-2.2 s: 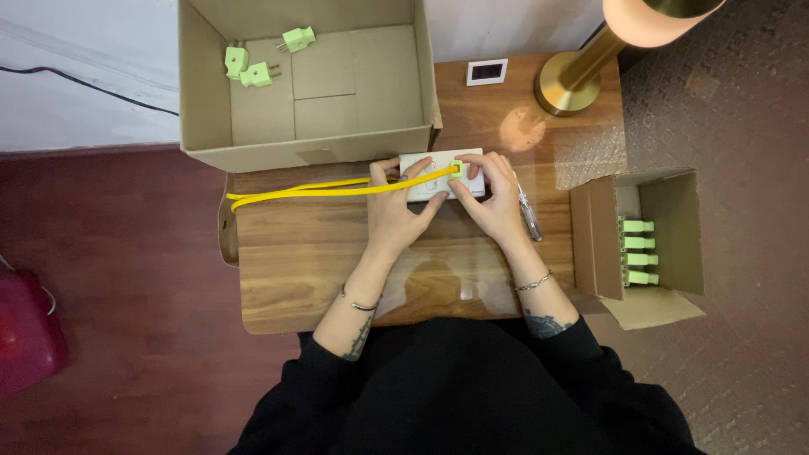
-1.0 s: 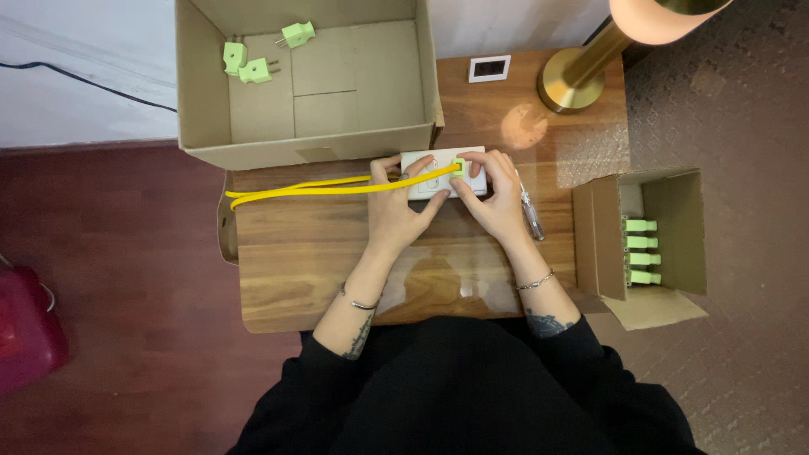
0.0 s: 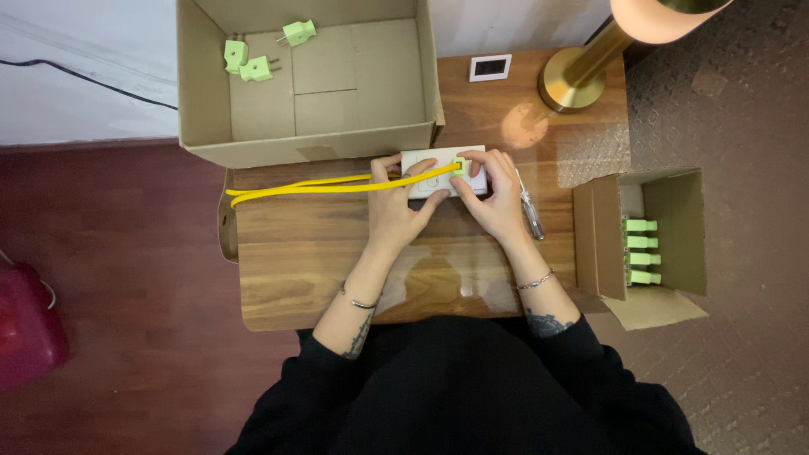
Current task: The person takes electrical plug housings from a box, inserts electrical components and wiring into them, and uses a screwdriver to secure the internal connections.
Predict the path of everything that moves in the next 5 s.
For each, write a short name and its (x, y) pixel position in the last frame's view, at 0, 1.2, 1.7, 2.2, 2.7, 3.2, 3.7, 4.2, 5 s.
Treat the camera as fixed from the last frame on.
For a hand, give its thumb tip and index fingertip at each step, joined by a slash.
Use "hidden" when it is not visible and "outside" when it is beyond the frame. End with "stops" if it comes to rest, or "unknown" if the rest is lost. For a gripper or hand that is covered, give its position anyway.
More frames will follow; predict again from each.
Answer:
left hand: (449, 194)/(434, 159) (447, 193)/(433, 161) (446, 193)/(434, 162) (448, 194)/(436, 160) (435, 179)/(415, 153) (437, 179)/(412, 153) (447, 186)/(419, 154) (454, 196)/(429, 156) (453, 196)/(429, 157)

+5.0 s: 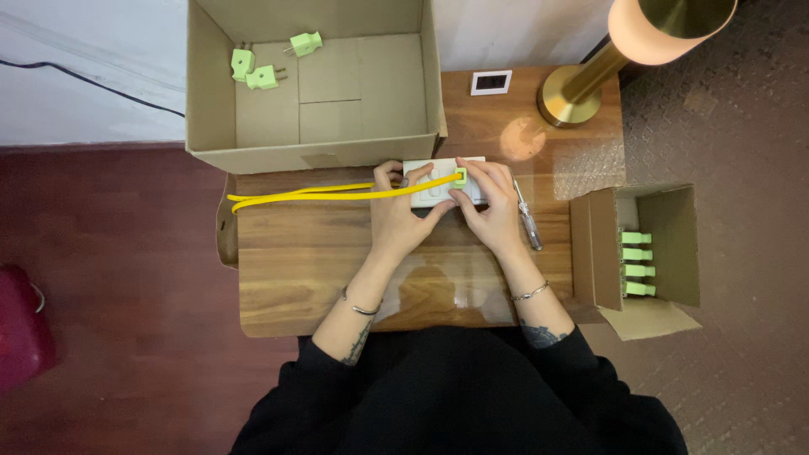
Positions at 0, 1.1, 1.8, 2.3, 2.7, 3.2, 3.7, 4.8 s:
green two-pin plug: (460, 178) (460, 179) (461, 178) (461, 177) (461, 178) (467, 179) (473, 199) (460, 237)
yellow cable: (341, 197) (342, 196) (342, 196) (341, 197) (341, 196) (345, 197) (346, 214) (337, 230)
left hand: (453, 206)/(431, 167) (454, 204)/(431, 165) (453, 205)/(432, 166) (453, 205)/(431, 165) (454, 204)/(431, 166) (455, 205)/(432, 166) (497, 292)/(494, 294) (394, 284)/(437, 291)
right hand: (452, 189)/(458, 161) (449, 190)/(457, 159) (449, 189)/(457, 160) (449, 188)/(455, 165) (450, 187)/(457, 167) (455, 185)/(462, 166) (464, 209)/(470, 184) (454, 245)/(459, 226)

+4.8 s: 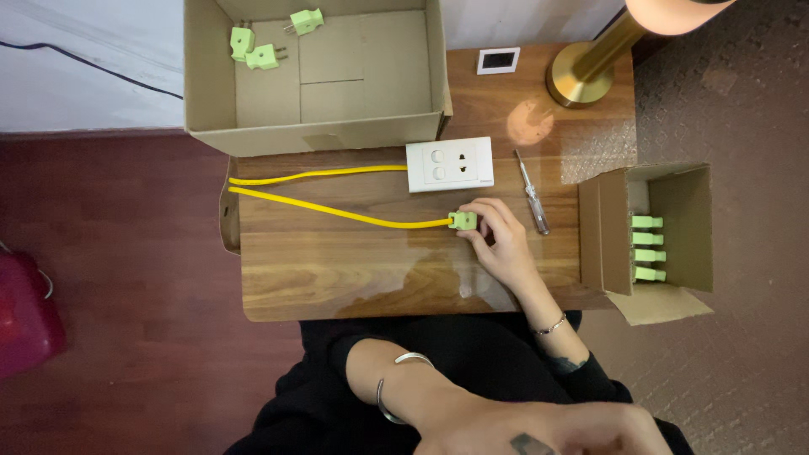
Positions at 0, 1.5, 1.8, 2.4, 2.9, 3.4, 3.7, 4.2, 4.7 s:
clear-handled screwdriver: (532, 195) (532, 195) (532, 195) (529, 190) (516, 190) (482, 184) (475, 180) stops
left hand: (396, 268)/(440, 275) (452, 231)/(452, 216) stops
right hand: (458, 229)/(463, 210) (456, 228)/(457, 204) (479, 221)/(484, 198) (527, 211)/(543, 214) (513, 201)/(526, 193) (480, 198)/(487, 188) (476, 197)/(473, 175) (463, 197)/(471, 178) (459, 205)/(466, 198)

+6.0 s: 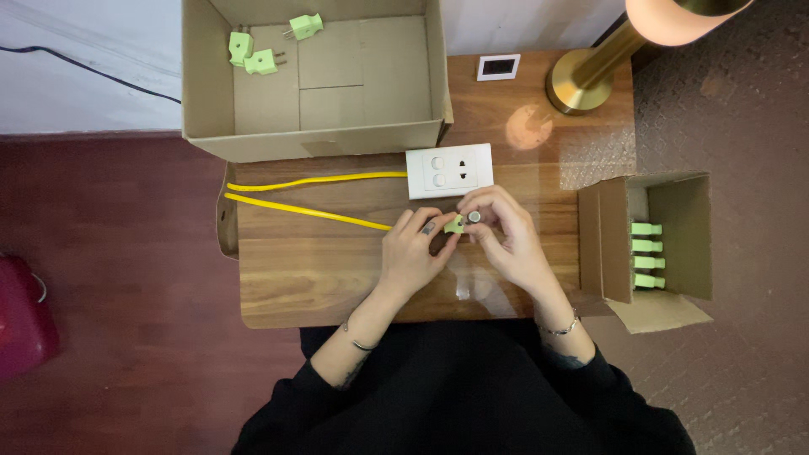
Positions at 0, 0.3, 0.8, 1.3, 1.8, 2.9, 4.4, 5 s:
clear-handled screwdriver: (469, 220) (472, 214) (475, 218) (479, 221) (473, 217) (482, 221) (527, 185) (529, 189)
right hand: (462, 224)/(463, 215) (484, 216)/(459, 203) (466, 223)/(464, 213) (462, 233)/(473, 211) (486, 215)/(456, 209) (458, 230)/(474, 214) (520, 216)/(520, 209) (479, 232)/(471, 222)

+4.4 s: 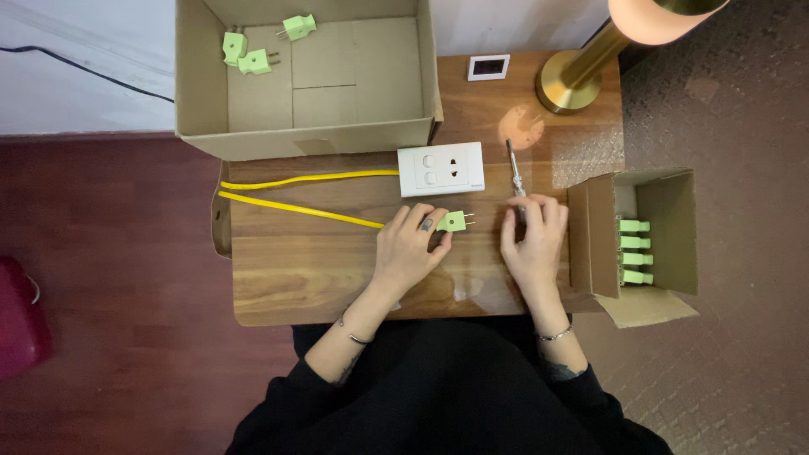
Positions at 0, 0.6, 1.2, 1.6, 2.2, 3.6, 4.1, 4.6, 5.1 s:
green two-pin plug: (453, 221) (452, 233) stops
green plug cover: hidden hidden hidden hidden hidden (460, 220) (465, 214) (477, 207) (478, 208)
left hand: (447, 236)/(444, 215) (446, 248)/(444, 225) (443, 251)/(443, 228) (439, 246)/(442, 225) (429, 240)/(430, 238) stops
right hand: (511, 213)/(511, 206) (470, 229)/(463, 219) (452, 248)/(454, 228) (453, 248)/(455, 227) (451, 249)/(454, 225) (472, 224)/(460, 216) (477, 220)/(467, 212) (482, 225)/(479, 213) (470, 236)/(469, 235)

